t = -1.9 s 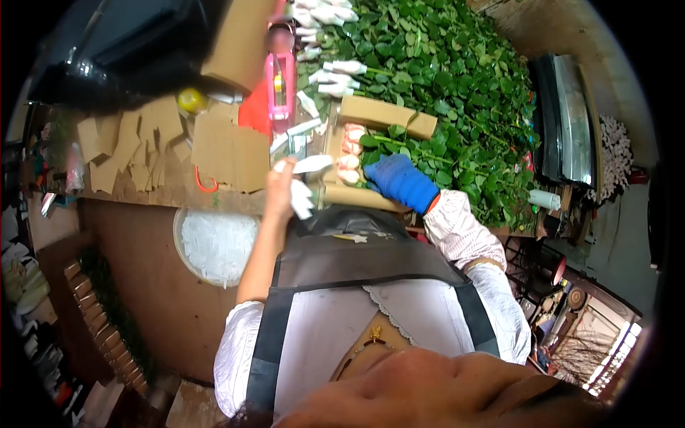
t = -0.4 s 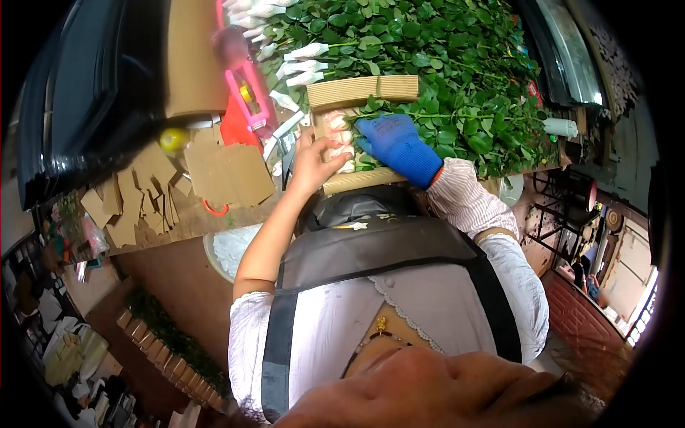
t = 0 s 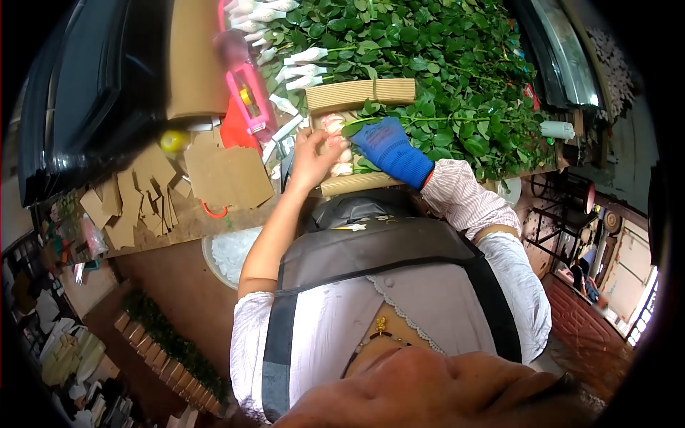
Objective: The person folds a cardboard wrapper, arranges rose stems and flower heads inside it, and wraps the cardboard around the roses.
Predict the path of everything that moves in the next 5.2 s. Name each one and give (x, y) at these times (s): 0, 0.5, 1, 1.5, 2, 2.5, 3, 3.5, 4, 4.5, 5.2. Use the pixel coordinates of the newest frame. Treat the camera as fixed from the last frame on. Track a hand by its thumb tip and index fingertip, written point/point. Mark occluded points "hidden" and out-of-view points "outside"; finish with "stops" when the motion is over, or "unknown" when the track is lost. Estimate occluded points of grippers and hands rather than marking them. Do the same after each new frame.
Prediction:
small flat cardboard sheet: hidden hidden hidden hidden hidden (237, 177) (250, 170) (248, 174) (348, 150) (345, 140) (345, 127)
bunch of pale pink roses: (339, 143) (339, 143) (341, 143) (335, 145) (326, 156) (312, 162) (312, 162) (312, 162) (312, 162) hidden hidden
left hand: (342, 149)/(328, 139) (338, 147)/(324, 132) (337, 133)/(327, 128) (338, 134)/(328, 128) (333, 134)/(317, 125) (263, 181)/(235, 174) (266, 179)/(248, 171) (271, 177)/(262, 171) (319, 166)/(316, 155) (352, 166)/(347, 120) (343, 142)/(344, 122)
right hand: (361, 143)/(361, 138) (352, 132)/(355, 125) (361, 136)/(356, 126) (358, 127)/(344, 110) (351, 131)/(341, 113) (351, 152)/(342, 129) (349, 155)/(339, 132) (348, 156)/(339, 134) (363, 144)/(360, 145) (356, 132)/(367, 138) (383, 183)/(380, 147)

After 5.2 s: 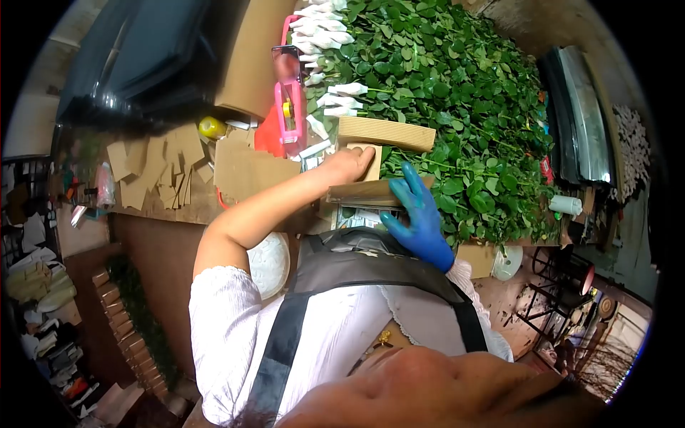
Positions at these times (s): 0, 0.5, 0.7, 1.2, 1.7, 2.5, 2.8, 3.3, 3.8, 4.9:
dark metal stapler: (301, 182) (301, 182) (301, 182) (301, 182) (307, 180) (328, 177) (328, 174) (315, 210) hidden (308, 154)
left hand: (361, 173)/(366, 155) (356, 173)/(364, 159) (356, 194)/(370, 175) (362, 188)/(368, 176) (319, 208)/(305, 184) (317, 198)/(320, 177) (315, 196)/(315, 181) (298, 205)/(299, 199) (303, 185)/(304, 181) (310, 177)/(290, 154)
right hand: (386, 213)/(391, 180) (376, 167)/(386, 160) (378, 162)/(385, 157) (379, 174)/(372, 164) (383, 191)/(372, 171) (383, 190)/(373, 170) (383, 191)/(373, 170) (386, 189)/(373, 169) (386, 188)/(373, 168) (361, 214)/(372, 162)

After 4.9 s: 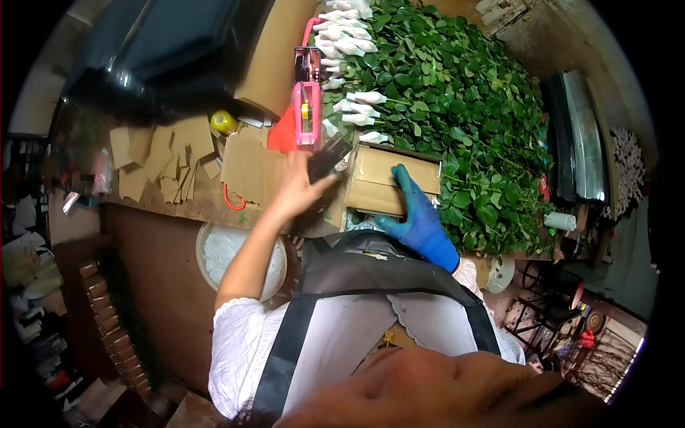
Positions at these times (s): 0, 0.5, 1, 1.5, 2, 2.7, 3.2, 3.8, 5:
dark metal stapler: (329, 157) (452, 194) (472, 200) (442, 217) (427, 205) (323, 189) stops
left hand: (330, 180)/(311, 155) (394, 209)/(412, 170) (403, 211)/(417, 172) (402, 211)/(417, 175) (404, 211)/(393, 169) (322, 172)/(309, 153) (307, 124)/(304, 137) (304, 143)/(304, 152) (365, 196)/(342, 194)
right hand: (380, 220)/(396, 170) (434, 218)/(440, 194) (451, 220)/(461, 195) (433, 236)/(442, 214) (417, 238)/(432, 203) (449, 199)/(458, 178) (435, 204)/(441, 183) (435, 208)/(442, 187) (446, 211)/(452, 192)

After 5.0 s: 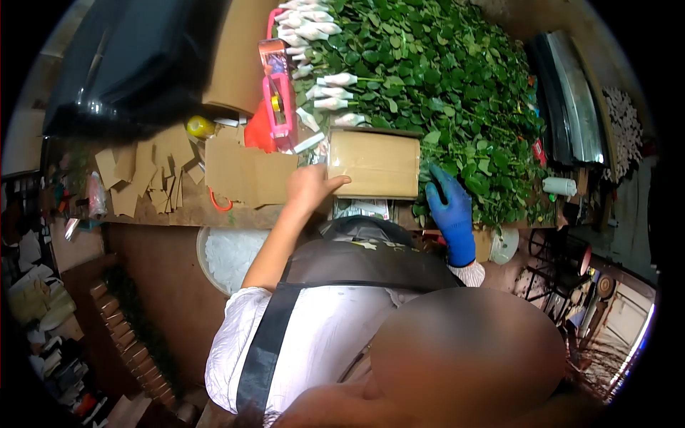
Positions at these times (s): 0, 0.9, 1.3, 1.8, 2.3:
left hand: (345, 180)/(321, 182) (279, 169)/(288, 174) (289, 147)/(292, 152) (430, 141)/(435, 135) (426, 150)/(436, 135)
right hand: (429, 187)/(433, 167) (280, 166)/(274, 163) (295, 198)/(299, 193) (456, 203)/(441, 200) (403, 206)/(409, 203)

